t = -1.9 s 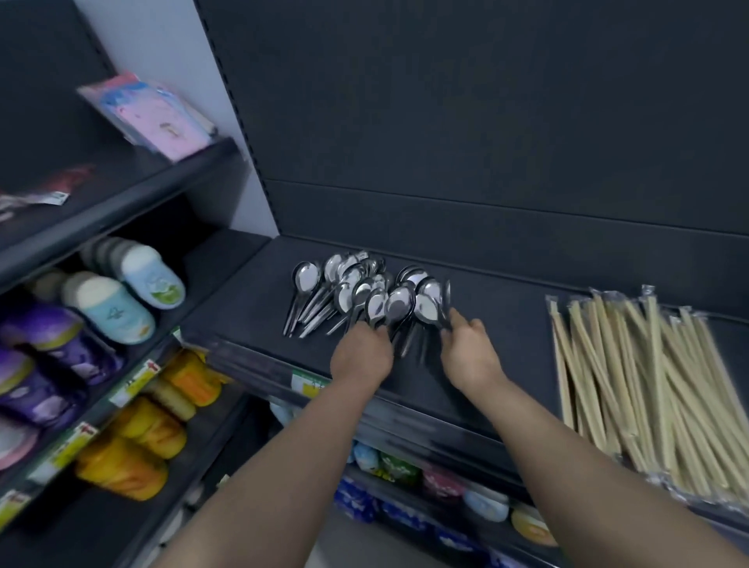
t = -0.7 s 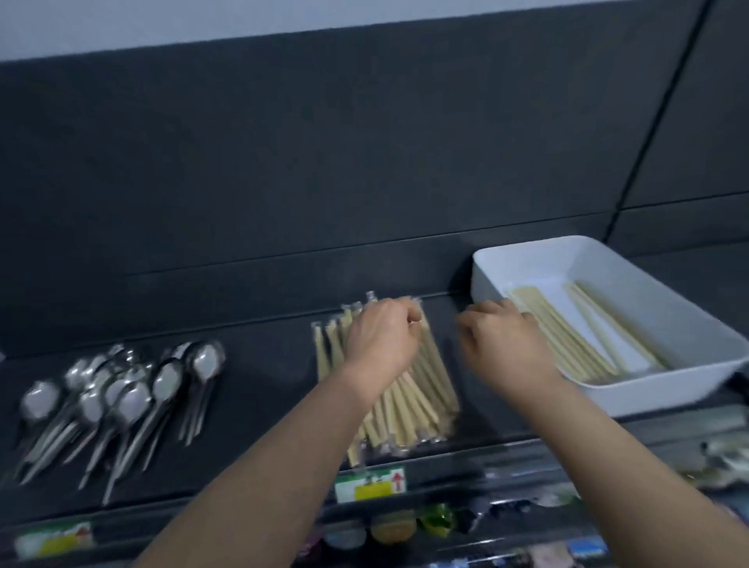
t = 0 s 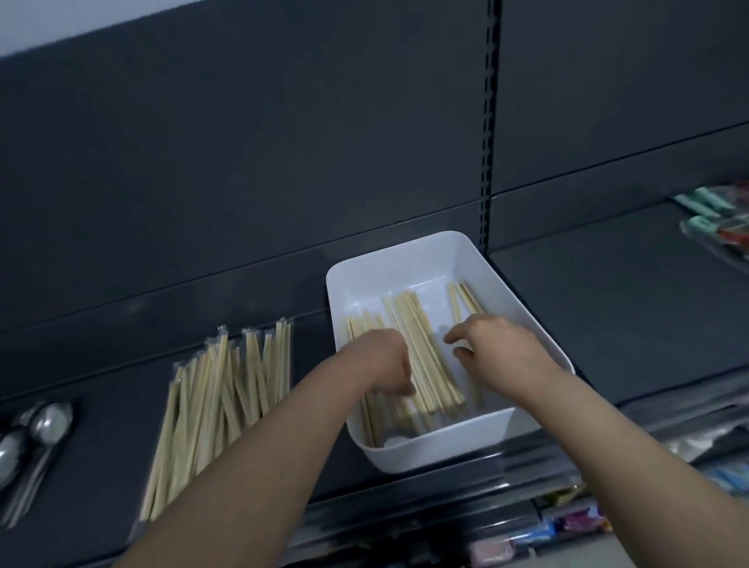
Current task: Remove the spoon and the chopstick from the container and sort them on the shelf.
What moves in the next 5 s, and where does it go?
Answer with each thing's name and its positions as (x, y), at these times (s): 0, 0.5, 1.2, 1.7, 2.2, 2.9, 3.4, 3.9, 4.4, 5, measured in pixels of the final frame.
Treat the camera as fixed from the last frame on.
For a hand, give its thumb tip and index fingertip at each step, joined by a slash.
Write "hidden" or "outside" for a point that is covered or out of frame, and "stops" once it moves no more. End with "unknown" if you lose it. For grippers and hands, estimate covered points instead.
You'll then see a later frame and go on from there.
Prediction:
metal spoon: hidden (433, 381) (462, 330) (458, 329) (328, 315) (39, 464) (23, 450) (2, 455) (2, 455) hidden
left hand: (407, 387)/(396, 386) (406, 330)/(414, 333) (418, 366)/(396, 352) (427, 366)/(386, 336) (302, 298)/(314, 316) outside outside outside (167, 368)/(183, 372) (381, 346)/(385, 345)
right hand: (456, 339)/(441, 329) (435, 364)/(434, 357) (466, 337)/(467, 325) (462, 337)/(463, 323) (335, 334)/(336, 323) (37, 481)/(61, 472) (9, 474)/(13, 436) outside/(4, 455) (211, 364)/(216, 363) (475, 328)/(452, 317)

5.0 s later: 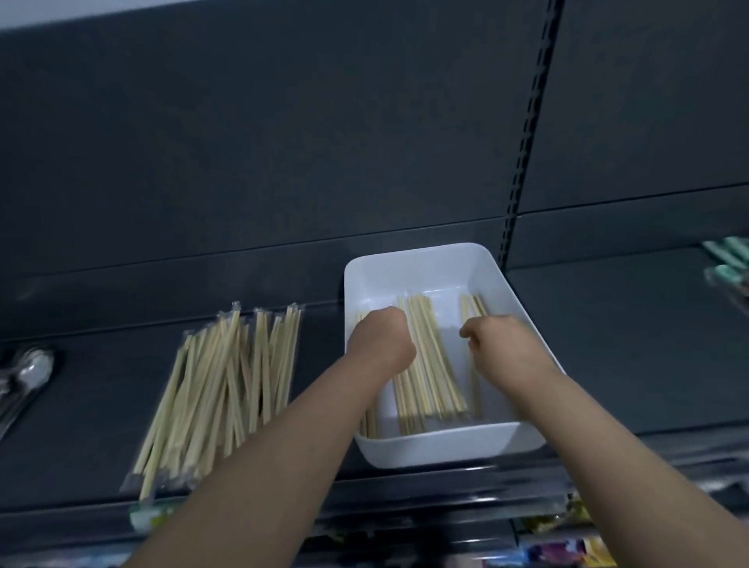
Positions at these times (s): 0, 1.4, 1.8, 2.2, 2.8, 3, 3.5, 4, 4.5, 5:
small bunch of wrapped chopsticks: (406, 369) (287, 333) (248, 388) hidden hidden hidden hidden hidden hidden hidden
wrapped chopstick pair: hidden (337, 317) (283, 381) (303, 356) (303, 356) (303, 356) (303, 356) (303, 356) hidden hidden
small bunch of wrapped chopsticks: hidden hidden (412, 356) (412, 356) (412, 356) (412, 356) (415, 354) (418, 362) (300, 320) (263, 379)
wrapped chopstick pair: hidden hidden hidden hidden (452, 357) (452, 357) (458, 356) (469, 320) (346, 313) (299, 382)
left hand: (388, 345)/(393, 344) (277, 314)/(293, 317) (225, 357)/(239, 329) (339, 297)/(361, 284) (402, 349)/(399, 339) (408, 347)/(405, 344) (404, 339)/(403, 338) (413, 348)/(413, 343) (305, 300)/(305, 313) (260, 330)/(263, 331)
right hand: (483, 341)/(461, 327) (341, 328)/(342, 306) (288, 350)/(296, 362) (415, 314)/(404, 299) (480, 320)/(464, 308) (466, 339)/(456, 329) (467, 354)/(470, 351) (471, 328)/(475, 317) (348, 310)/(346, 288) (299, 326)/(295, 326)

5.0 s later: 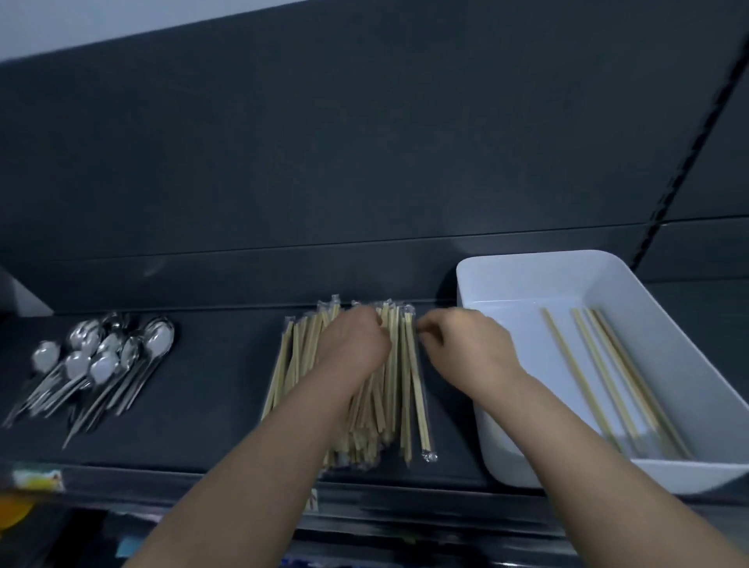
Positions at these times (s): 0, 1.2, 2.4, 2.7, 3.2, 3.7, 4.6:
wrapped chopstick pair: (418, 382) (430, 368) (430, 368) (430, 368) hidden hidden hidden
small bunch of wrapped chopsticks: hidden (556, 382) (559, 381) (559, 376) (386, 347) (374, 387) hidden
wrapped chopstick pair: (579, 377) (579, 377) (599, 375) (596, 349) (425, 341) (409, 387) hidden
small bunch of wrapped chopsticks: hidden hidden hidden hidden (573, 372) (573, 372) (536, 370)
left hand: (378, 325)/(377, 326) (536, 358)/(527, 338) (549, 378)/(545, 370) (553, 375)/(551, 370) (399, 336)/(389, 342) (380, 316)/(386, 306) (537, 369)/(536, 367)
right hand: (427, 326)/(418, 325) (624, 373)/(601, 359) (603, 390)/(612, 377) (602, 364)/(600, 350) (433, 342)/(427, 339) (436, 332)/(426, 330) (612, 361)/(605, 349)

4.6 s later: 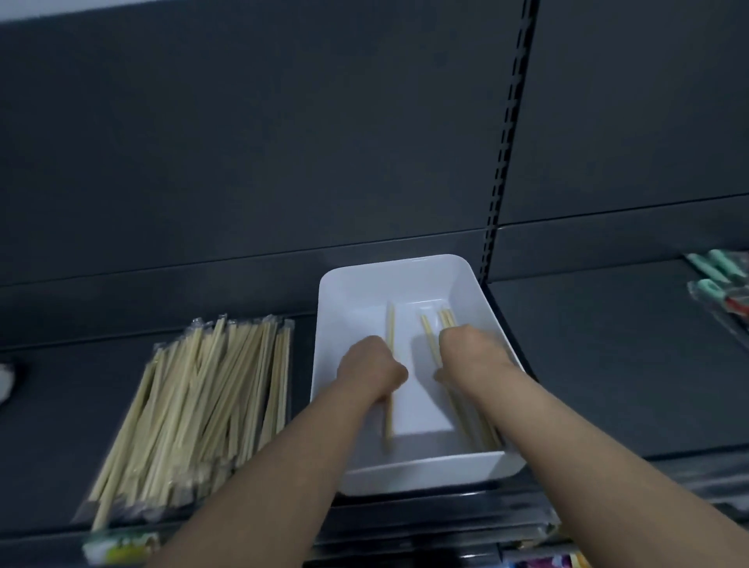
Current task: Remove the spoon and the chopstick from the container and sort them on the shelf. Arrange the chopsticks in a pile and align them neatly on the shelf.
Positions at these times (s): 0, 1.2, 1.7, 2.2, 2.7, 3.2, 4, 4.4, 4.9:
white plastic tub: (412, 372) (412, 372) (412, 372) (412, 372) (412, 372) (422, 373) (561, 348) (578, 314) (578, 314)
small bunch of wrapped chopsticks: (390, 375) (420, 369) (409, 355) (262, 340) (199, 408) hidden hidden hidden hidden
wrapped chopstick pair: (470, 377) (457, 335) (450, 340) (296, 330) (261, 406) (263, 412) hidden hidden hidden
left hand: (390, 374)/(388, 372) (414, 368)/(411, 371) (408, 353)/(400, 352) (269, 329)/(268, 344) (208, 361)/(207, 355) (325, 365)/(324, 384) (460, 340)/(472, 351) (476, 316)/(481, 334) (214, 357)/(222, 349)
right hand: (452, 359)/(450, 348) (458, 353)/(460, 344) (446, 350)/(452, 331) (297, 338)/(294, 323) (261, 366)/(257, 363) (404, 388)/(393, 358) (582, 372)/(582, 351) (527, 344)/(533, 336) (272, 379)/(286, 370)

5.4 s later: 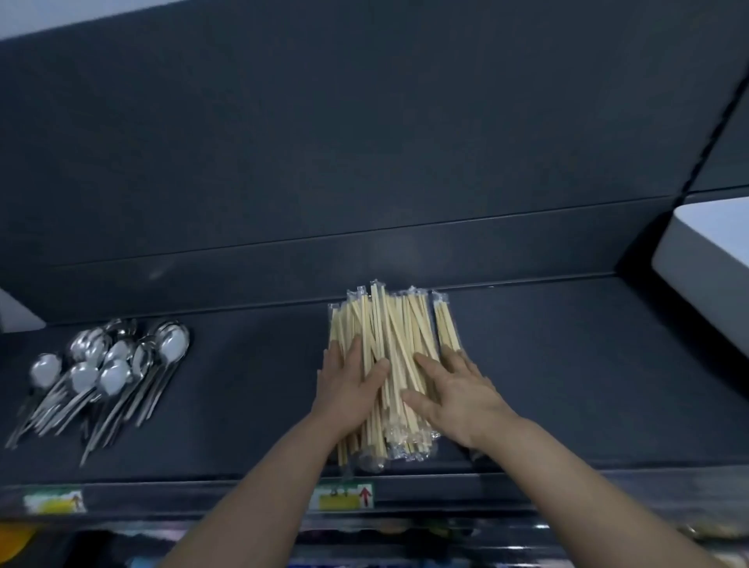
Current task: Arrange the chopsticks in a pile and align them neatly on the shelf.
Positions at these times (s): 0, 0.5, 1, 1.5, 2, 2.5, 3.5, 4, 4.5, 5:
large pile of wrapped chopsticks: (392, 372) (508, 364) (559, 364) (594, 364) stops
thin bundle of wrapped chopsticks: hidden hidden hidden (536, 371) (504, 267) (443, 298) (348, 372) (345, 368) (355, 348) (347, 324)
left hand: (384, 356)/(357, 330) (524, 345)/(480, 317) (517, 333)/(485, 322) (576, 341)/(539, 337) (529, 267)/(536, 270) (477, 291)/(470, 298) (328, 375)/(334, 344) (330, 377)/(328, 337) (328, 357)/(341, 322) (335, 329)/(330, 305)
right hand: (402, 388)/(416, 345) (558, 369)/(554, 342) (565, 356)/(563, 320) (599, 356)/(590, 322) (517, 331)/(507, 296) (435, 350)/(434, 345) (385, 364)/(366, 344) (381, 349)/(374, 337) (407, 357)/(383, 326) (400, 330)/(398, 299)

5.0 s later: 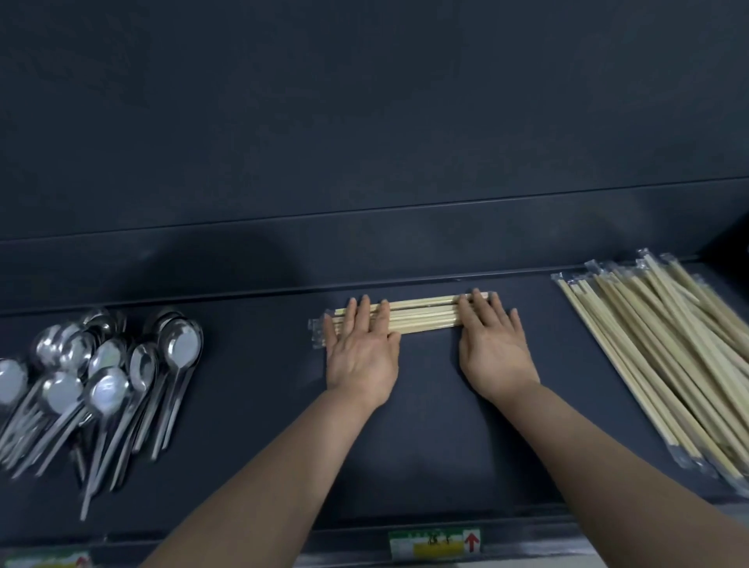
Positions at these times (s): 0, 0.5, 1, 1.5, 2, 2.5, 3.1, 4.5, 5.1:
thick bundle of wrapped chopsticks: hidden hidden hidden (676, 364) (658, 336) (669, 261) (564, 297) (417, 361) (409, 345)
left hand: (392, 325)/(380, 293) (422, 329)/(397, 286) (556, 345)/(560, 327) (695, 334)/(669, 338) (697, 308)/(647, 310) (738, 266)/(708, 241) (641, 281)/(577, 281) (417, 389)/(390, 335) (378, 334)/(330, 297)
right hand: (472, 326)/(465, 288) (482, 334)/(465, 303) (673, 379)/(642, 345) (722, 359)/(692, 330) (714, 331)/(719, 279) (618, 342)/(616, 307) (592, 369)/(602, 355) (454, 370)/(453, 324) (444, 326)/(479, 284)

